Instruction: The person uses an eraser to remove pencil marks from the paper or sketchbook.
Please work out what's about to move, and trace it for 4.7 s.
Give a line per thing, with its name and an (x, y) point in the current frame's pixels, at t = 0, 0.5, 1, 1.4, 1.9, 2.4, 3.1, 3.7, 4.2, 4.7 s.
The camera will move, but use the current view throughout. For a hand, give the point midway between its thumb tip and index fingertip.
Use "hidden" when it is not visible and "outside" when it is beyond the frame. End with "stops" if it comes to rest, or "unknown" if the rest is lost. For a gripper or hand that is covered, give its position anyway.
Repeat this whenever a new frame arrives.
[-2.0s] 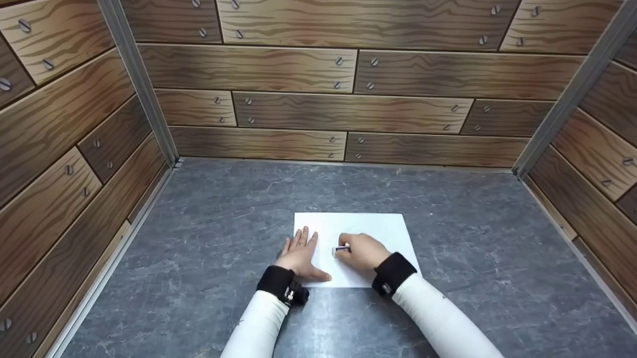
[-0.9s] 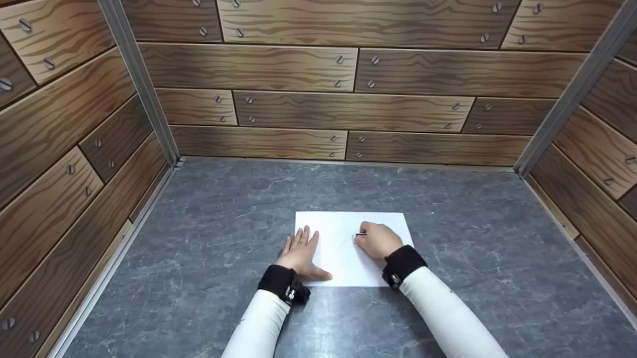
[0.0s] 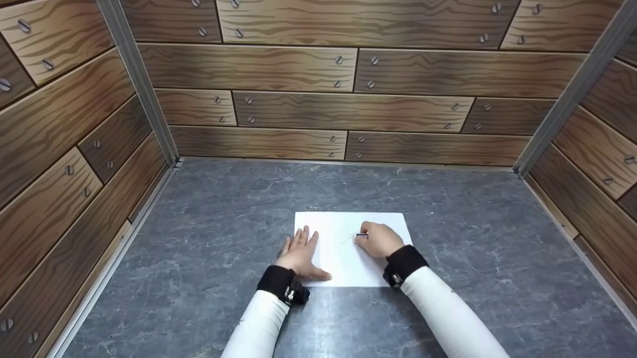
white eraser with dark sleeve: (360, 236) (361, 235) (359, 234) (363, 231) (360, 233) (362, 231) (376, 225) (339, 248) (338, 244) (346, 238)
right hand: (370, 239) (370, 238) (369, 237) (371, 235) (370, 235) (371, 235) (379, 231) (346, 252) (346, 250) (350, 246)

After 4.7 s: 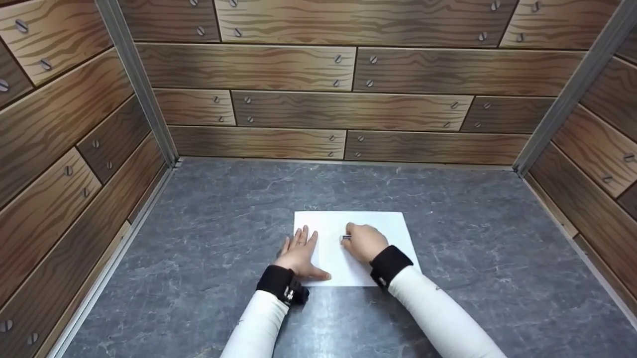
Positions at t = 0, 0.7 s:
white eraser with dark sleeve: (345, 238) (333, 249)

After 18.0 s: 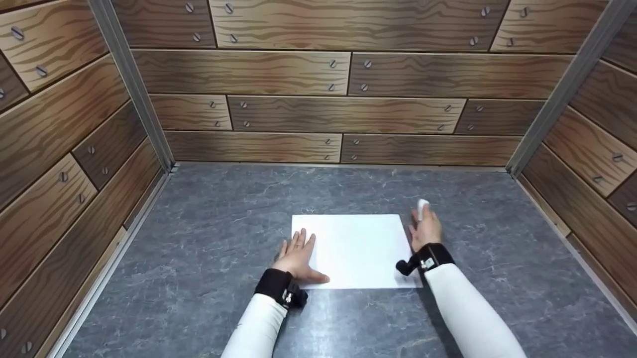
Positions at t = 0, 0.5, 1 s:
white eraser with dark sleeve: hidden (372, 232) (372, 216)

